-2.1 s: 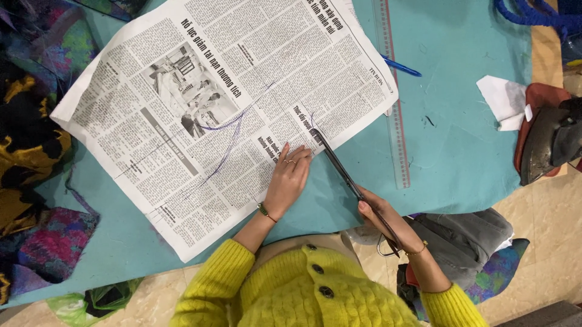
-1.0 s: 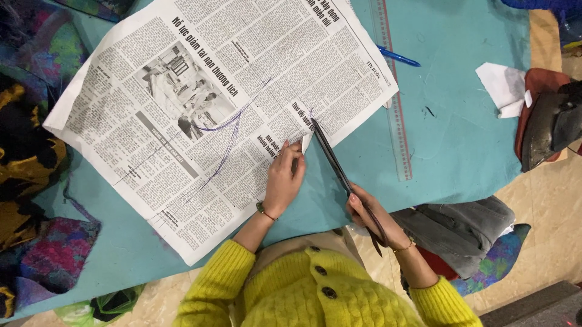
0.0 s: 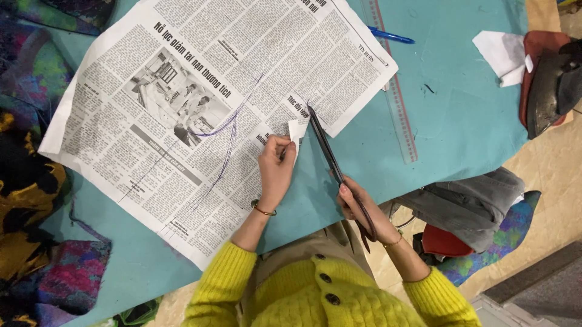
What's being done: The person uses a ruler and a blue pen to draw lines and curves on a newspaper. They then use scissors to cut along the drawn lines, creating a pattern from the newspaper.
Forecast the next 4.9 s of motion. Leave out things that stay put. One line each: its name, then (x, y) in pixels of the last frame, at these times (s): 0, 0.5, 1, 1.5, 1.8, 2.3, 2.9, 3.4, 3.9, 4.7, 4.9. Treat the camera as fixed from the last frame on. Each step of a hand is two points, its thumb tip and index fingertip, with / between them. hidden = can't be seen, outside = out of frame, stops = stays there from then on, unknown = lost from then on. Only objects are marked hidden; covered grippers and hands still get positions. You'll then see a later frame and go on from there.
large dark tailor's scissors: (337, 174) (327, 175) (320, 176) (310, 172) (306, 172) (302, 171) (300, 169) (327, 162) (354, 137) (357, 121) (356, 121)
left hand: (292, 143)/(290, 145) (283, 137)/(281, 139) (277, 134)/(275, 135) (274, 132)/(272, 134) (273, 131)/(271, 134) (272, 130)/(271, 134) (271, 131)/(270, 134) (284, 138)/(282, 138) (312, 153)/(308, 152) stops
right hand: (341, 183)/(328, 174) (330, 183)/(317, 177) (323, 183)/(309, 179) (312, 178)/(297, 177) (306, 178)/(293, 177) (301, 178)/(289, 178) (299, 175)/(288, 174) (333, 174)/(317, 173) (371, 141)/(349, 155) (371, 124)/(348, 125) (370, 124)/(348, 126)

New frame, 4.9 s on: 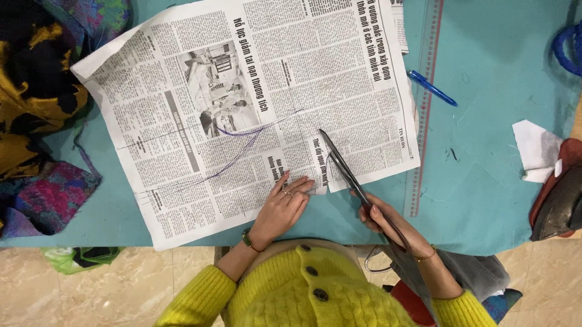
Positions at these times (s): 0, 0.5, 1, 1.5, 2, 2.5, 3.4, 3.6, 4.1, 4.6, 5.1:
large dark tailor's scissors: (361, 193) (360, 191) (361, 192) (359, 189) (357, 184) (351, 178) (346, 168) (345, 168) (342, 164) (372, 152) (383, 105)
newspaper sheet with blue drawn pattern lines: (251, 113) (250, 112) (250, 112) (250, 112) (250, 112) (249, 111) (248, 111) (248, 110) (247, 110) (256, 115) (258, 123)
left hand: (310, 199)/(305, 200) (309, 197)/(305, 199) (310, 197)/(306, 199) (310, 196)/(306, 199) (311, 196)/(306, 198) (310, 195)/(306, 199) (311, 195)/(307, 199) (311, 195)/(307, 199) (310, 196)/(306, 199) (312, 198)/(309, 195) (342, 148)/(324, 142)
right hand: (372, 204)/(352, 192) (372, 201)/(352, 193) (371, 201)/(353, 193) (367, 198)/(347, 189) (364, 192)/(345, 189) (357, 185)/(339, 188) (348, 174)/(336, 180) (348, 175)/(335, 179) (345, 172)/(333, 178) (373, 161)/(360, 153) (410, 105)/(383, 119)

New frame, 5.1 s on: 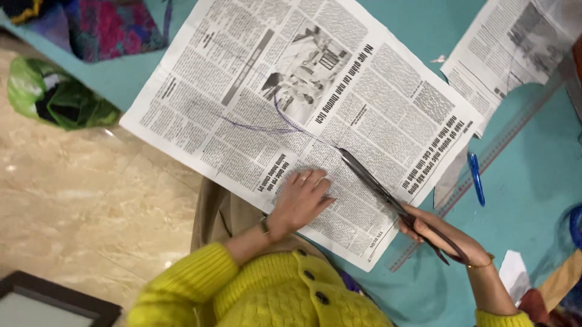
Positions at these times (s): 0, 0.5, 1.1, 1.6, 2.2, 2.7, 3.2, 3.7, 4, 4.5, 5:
large dark tailor's scissors: (395, 203) (406, 174) (401, 168) (399, 169) (388, 168) (377, 167) (371, 168) (359, 167) (356, 170) (344, 169) (333, 173)
left hand: (334, 199)/(327, 182) (345, 181)/(330, 172) (345, 179)/(331, 172) (345, 179)/(332, 172) (335, 179)/(329, 178) (328, 181)/(324, 184) (319, 185)/(314, 188) (309, 188)/(301, 191) (302, 195)/(296, 198) (291, 197)/(287, 200) (279, 196)/(281, 189)
right hand: (414, 224)/(383, 212) (426, 190)/(401, 175) (420, 185)/(397, 165) (414, 185)/(394, 165) (394, 182)/(381, 165) (384, 181)/(374, 164) (371, 180)/(363, 170) (361, 180)/(358, 173) (355, 179)/(352, 175) (346, 182)/(345, 181) (335, 183)/(329, 184)

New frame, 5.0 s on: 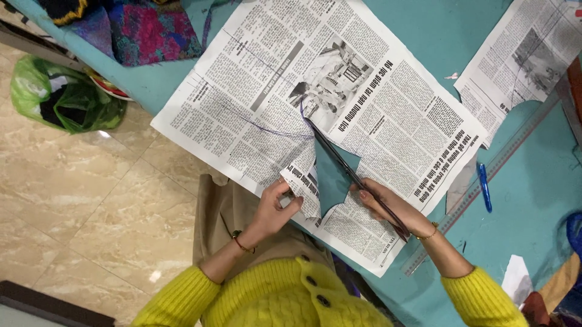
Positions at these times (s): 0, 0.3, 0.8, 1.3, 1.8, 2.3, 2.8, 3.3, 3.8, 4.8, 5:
large dark tailor's scissors: (356, 179) (349, 179) (341, 181) (333, 181) (322, 180) (314, 175) (302, 174) (291, 166) (281, 161) (279, 161) (291, 161)
newspaper sheet with blue drawn pattern lines: (321, 123) (320, 122) (318, 119) (324, 115) (324, 115) (325, 113) (326, 110) (326, 111) (325, 111) (324, 109) (325, 102)
left hand: (303, 200)/(305, 193) (286, 196)/(289, 187) (258, 178)/(257, 178) (239, 154)/(233, 155) (217, 130)/(211, 131) (210, 110)/(201, 110) (203, 80)/(197, 82) (198, 66)/(194, 66) (192, 61)/(190, 61) (193, 61)/(191, 62) (202, 61)/(211, 71)
right hand: (359, 188)/(349, 190) (355, 188)/(344, 193) (344, 190)/(332, 196) (335, 188)/(325, 199) (324, 186)/(314, 199) (315, 184)/(303, 191) (302, 180)/(289, 187) (287, 173)/(274, 180) (278, 170)/(265, 179) (276, 165)/(256, 166) (292, 171)/(272, 172)

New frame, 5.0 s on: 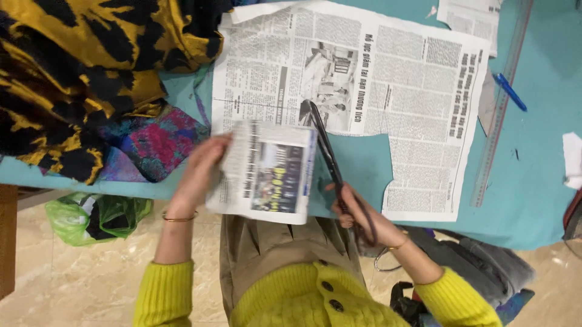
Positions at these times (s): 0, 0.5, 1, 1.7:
large dark tailor's scissors: (337, 176) (374, 146) (368, 116) (349, 113)
left hand: (225, 144)/(233, 145) (285, 134)/(269, 113) (289, 135)/(270, 108) (284, 129)/(255, 105)
right hand: (346, 187)/(324, 193) (384, 151)/(365, 152) (380, 117)/(362, 121) (368, 123)/(345, 123)

